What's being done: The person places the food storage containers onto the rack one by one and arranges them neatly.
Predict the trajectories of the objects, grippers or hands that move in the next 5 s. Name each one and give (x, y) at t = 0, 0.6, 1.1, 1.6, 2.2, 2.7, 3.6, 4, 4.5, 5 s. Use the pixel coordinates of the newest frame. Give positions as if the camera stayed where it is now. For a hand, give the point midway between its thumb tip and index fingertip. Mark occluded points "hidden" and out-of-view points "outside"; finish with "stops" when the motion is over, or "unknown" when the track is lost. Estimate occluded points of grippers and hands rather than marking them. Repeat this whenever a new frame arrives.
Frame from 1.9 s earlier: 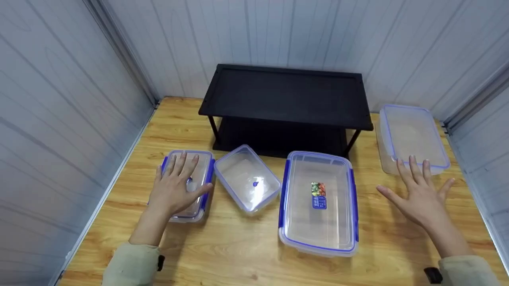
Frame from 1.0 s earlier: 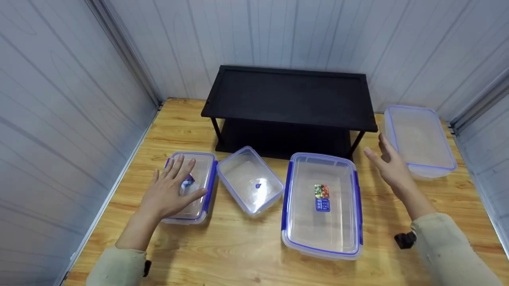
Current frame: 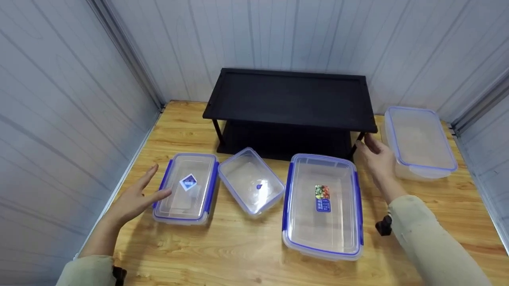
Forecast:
clear container with blue clips and diamond label: (187, 188) (187, 188) (187, 188) (187, 188) (187, 188) (188, 189) (186, 187) (180, 186) (171, 171) (167, 150)
left hand: (160, 176) (150, 185) (151, 191) (151, 194) (156, 202) (160, 203) (160, 202) (154, 201) (142, 185) (138, 166)

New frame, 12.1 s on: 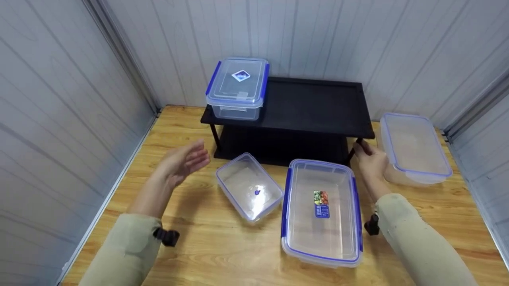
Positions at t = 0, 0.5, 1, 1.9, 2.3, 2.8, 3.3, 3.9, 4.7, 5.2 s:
small clear container with blue heart mark: (249, 188) (249, 188) (249, 188) (250, 185) (252, 184) (247, 181) (236, 171) (236, 165) (224, 177) (226, 169)
left hand: (202, 142) (208, 174) (214, 190) (228, 189) (231, 188) (227, 183) (215, 172) (214, 165) (202, 178) (200, 170)

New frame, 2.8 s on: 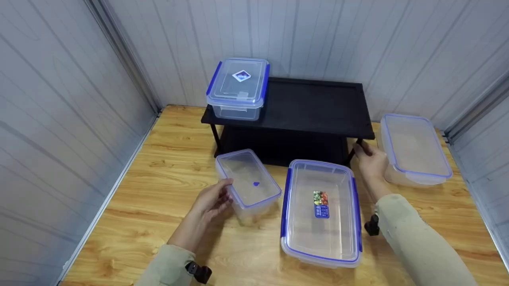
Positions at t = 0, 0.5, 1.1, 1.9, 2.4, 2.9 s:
small clear container with blue heart mark: (247, 181) (236, 170) (236, 165) (224, 177) (226, 169) (268, 150)
left hand: (227, 183) (215, 172) (214, 165) (202, 177) (201, 170) (239, 149)

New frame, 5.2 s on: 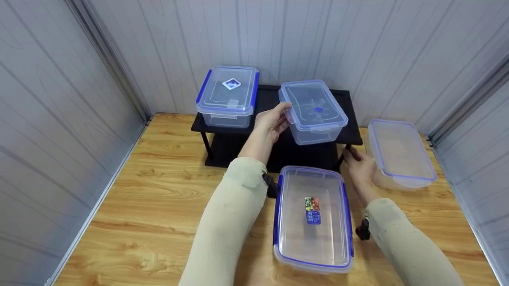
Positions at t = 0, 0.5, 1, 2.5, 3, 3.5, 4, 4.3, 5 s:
small clear container with blue heart mark: (313, 110) (312, 109) (312, 109) (305, 100) stops
left hand: (288, 105) (280, 106) (292, 113) (283, 112) (273, 146) (265, 190) (267, 213) (271, 223) (274, 224)

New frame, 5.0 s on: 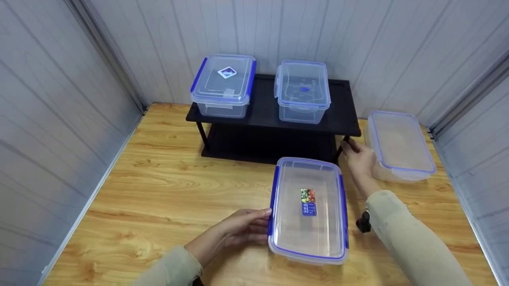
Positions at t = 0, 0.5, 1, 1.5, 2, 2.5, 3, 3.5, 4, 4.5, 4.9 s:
large clear container with blue clips and colorful label: (309, 210) (309, 210) (310, 209) (312, 211) (314, 212) (314, 210) (305, 210) (294, 202) (284, 184) (273, 169) (263, 160)
left hand: (269, 215) (265, 212) (272, 212) (276, 219) (278, 221) (279, 221) (271, 217) (260, 209) (252, 196) (246, 181) (237, 171)

